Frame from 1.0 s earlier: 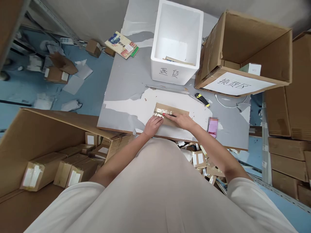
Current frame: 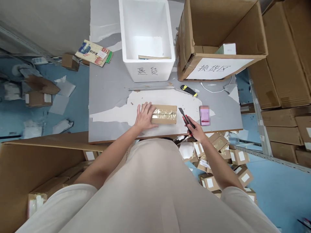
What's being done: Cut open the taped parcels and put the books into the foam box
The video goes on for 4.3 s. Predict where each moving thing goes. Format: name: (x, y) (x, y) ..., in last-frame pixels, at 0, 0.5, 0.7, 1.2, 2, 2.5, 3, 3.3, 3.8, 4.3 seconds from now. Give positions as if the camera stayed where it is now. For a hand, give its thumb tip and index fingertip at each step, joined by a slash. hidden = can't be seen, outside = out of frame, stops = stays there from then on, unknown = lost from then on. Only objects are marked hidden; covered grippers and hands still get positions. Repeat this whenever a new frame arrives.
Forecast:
small taped cardboard parcel: (163, 115) (163, 113) (163, 113) (163, 113) (163, 115) (159, 110) (159, 111) (159, 110) (156, 111) (159, 110)
red and black utility knife: (186, 119) (182, 118) (180, 118) (180, 120) (182, 131) (174, 120) (175, 128) (177, 125) (181, 109) (180, 116)
left hand: (158, 125)/(155, 109) (158, 123)/(155, 105) (158, 123)/(155, 105) (159, 123)/(155, 105) (158, 125)/(156, 106) (154, 123)/(148, 113) (151, 104)/(150, 98) (146, 101)/(145, 101) (146, 119)/(139, 105) (158, 122)/(152, 104)
right hand: (188, 125)/(188, 117) (185, 126)/(183, 118) (185, 127)/(183, 117) (184, 127)/(181, 118) (183, 135)/(182, 126) (175, 122)/(173, 118) (175, 128)/(174, 126) (178, 124)/(177, 122) (180, 110)/(181, 107) (180, 120)/(179, 110)

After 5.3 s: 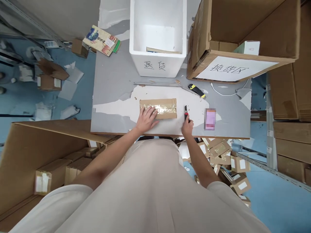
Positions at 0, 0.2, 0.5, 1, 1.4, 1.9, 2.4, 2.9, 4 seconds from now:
small taped cardboard parcel: (158, 109) (157, 109) (154, 112) (153, 113) (151, 114) (153, 112) (153, 112) (154, 114) (159, 114)
red and black utility knife: (187, 116) (185, 117) (185, 125) stops
left hand: (158, 122)/(158, 112) (159, 130)/(158, 119) (158, 131)/(159, 119) (158, 133)/(158, 118) (159, 135)/(159, 119) (156, 136)/(158, 123) (146, 124)/(146, 107) (142, 119)/(143, 97) (150, 121)/(145, 115)
right hand: (184, 123)/(188, 116) (183, 122)/(188, 115) (167, 113)/(168, 100) (162, 109)/(160, 98) (159, 107)/(162, 100) (161, 96)/(164, 93) (169, 120)/(167, 110) (169, 129)/(167, 126) (176, 122)/(177, 116)

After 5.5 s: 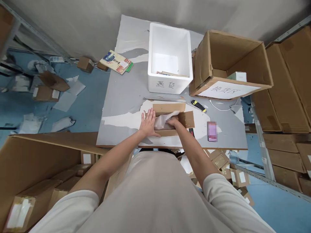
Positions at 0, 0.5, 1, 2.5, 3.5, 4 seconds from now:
small taped cardboard parcel: (170, 120) (169, 117) (160, 121) stops
white foam wrapping sleeve: (165, 120) (163, 116) (177, 102) (130, 117) stops
small peach book with colorful cover: hidden hidden (180, 116) (163, 124) (169, 122) (173, 130)
right hand: (164, 123)/(170, 116) (164, 121)/(166, 120) (182, 120)/(185, 111) (180, 116)/(179, 111) (183, 115)/(180, 110) (184, 124)/(180, 111)

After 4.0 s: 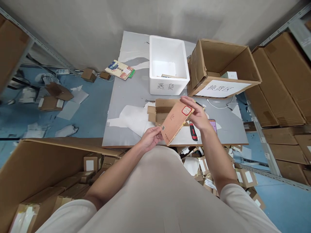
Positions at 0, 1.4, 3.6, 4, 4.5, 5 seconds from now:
small taped cardboard parcel: (166, 112) (166, 112) (256, 188) (240, 198) hidden hidden
white foam wrapping sleeve: (135, 118) (135, 118) (230, 154) (231, 172) (214, 165) hidden
small peach book with colorful cover: (176, 121) (178, 70) (162, 68) stops
left hand: (163, 129)/(165, 131) (145, 117)/(149, 116) (232, 165)/(227, 162) (244, 184)/(232, 173) (210, 145)/(206, 140) (124, 162)/(122, 160)
right hand: (185, 112)/(181, 103) (187, 70)/(187, 70) (247, 209)/(249, 209) (234, 215)/(241, 221) (223, 158)/(222, 154) (159, 138)/(155, 133)

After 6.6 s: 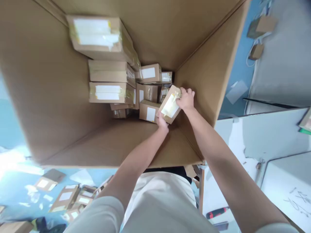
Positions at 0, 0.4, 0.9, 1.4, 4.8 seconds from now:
labelled parcel with yellow tape: (170, 104) (228, 174) (295, 168) (270, 153) (264, 145)
left hand: (157, 112)/(160, 111) (173, 186)/(156, 144) (265, 179)/(254, 148) (255, 169)/(243, 141) (244, 178)/(231, 162)
right hand: (177, 99)/(180, 89) (276, 183)/(276, 145) outside/(310, 163) (288, 162)/(289, 151) (292, 190)/(290, 177)

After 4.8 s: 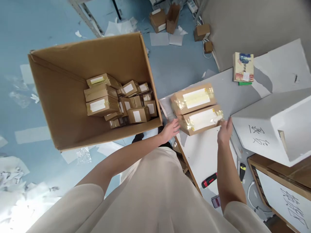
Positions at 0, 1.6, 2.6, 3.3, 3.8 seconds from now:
long parcel with taped seam: (138, 115) (121, 110) (204, 178) (214, 162) (215, 163)
left hand: (175, 118)/(179, 118) (103, 116)/(106, 113) (197, 183)/(199, 166) (211, 161)/(209, 152) (209, 163)/(210, 149)
right hand: (225, 122)/(230, 117) (125, 111)/(133, 106) (211, 210)/(218, 202) (223, 191)/(225, 184) (222, 191)/(223, 182)

